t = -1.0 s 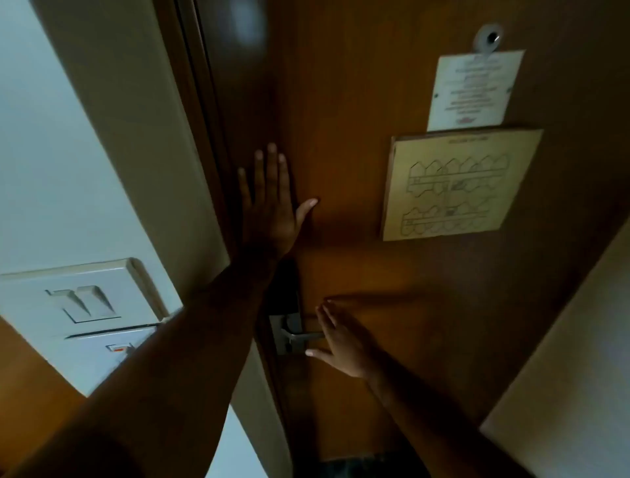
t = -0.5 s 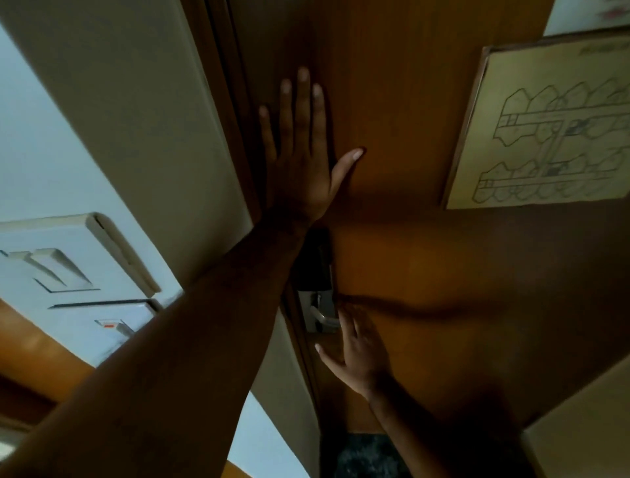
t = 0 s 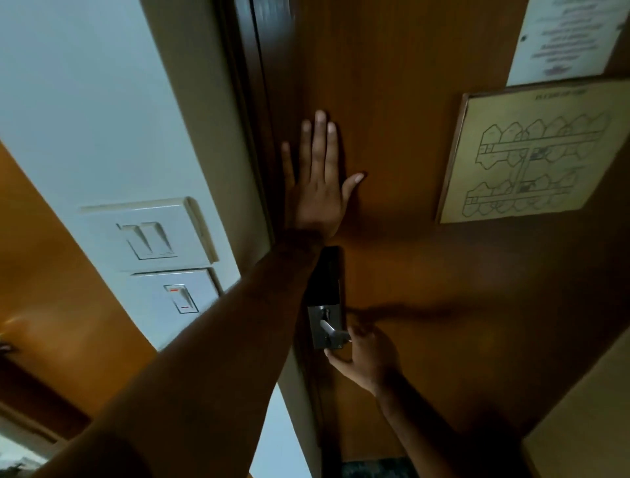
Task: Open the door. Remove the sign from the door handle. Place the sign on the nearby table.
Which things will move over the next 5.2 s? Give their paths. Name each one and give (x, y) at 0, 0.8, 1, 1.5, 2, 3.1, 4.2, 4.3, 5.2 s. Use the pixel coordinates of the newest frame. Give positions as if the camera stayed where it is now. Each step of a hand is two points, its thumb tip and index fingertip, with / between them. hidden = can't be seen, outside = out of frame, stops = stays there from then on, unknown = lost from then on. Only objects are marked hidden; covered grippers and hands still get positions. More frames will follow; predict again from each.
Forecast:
brown wooden door: (433, 217) (519, 243) (569, 297) outside hidden hidden outside stops
left hand: (356, 169)/(321, 128) (301, 376)/(290, 316) outside/(322, 402) outside outside outside/(554, 473) unknown
right hand: (328, 350)/(348, 337) outside/(431, 452) outside unknown

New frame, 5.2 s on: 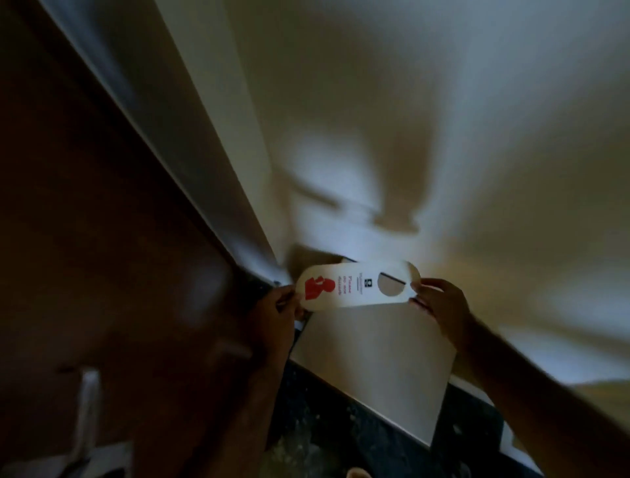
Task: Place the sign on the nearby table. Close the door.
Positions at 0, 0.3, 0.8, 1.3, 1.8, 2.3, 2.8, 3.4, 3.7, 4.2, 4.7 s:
brown wooden door: (108, 266) (108, 266) (108, 266) (108, 266) (108, 266) (108, 266) (108, 266) outside outside outside outside
white do-not-disturb hanger sign: (356, 285) (371, 332) (373, 345) (380, 360) hidden hidden hidden hidden hidden hidden hidden
left hand: (298, 297)/(295, 289) (325, 339)/(322, 334) (330, 352)/(325, 343) (313, 226)/(279, 199) unknown
right hand: (412, 289)/(416, 286) (418, 339)/(419, 336) (403, 349)/(417, 340) (368, 214)/(395, 177) unknown

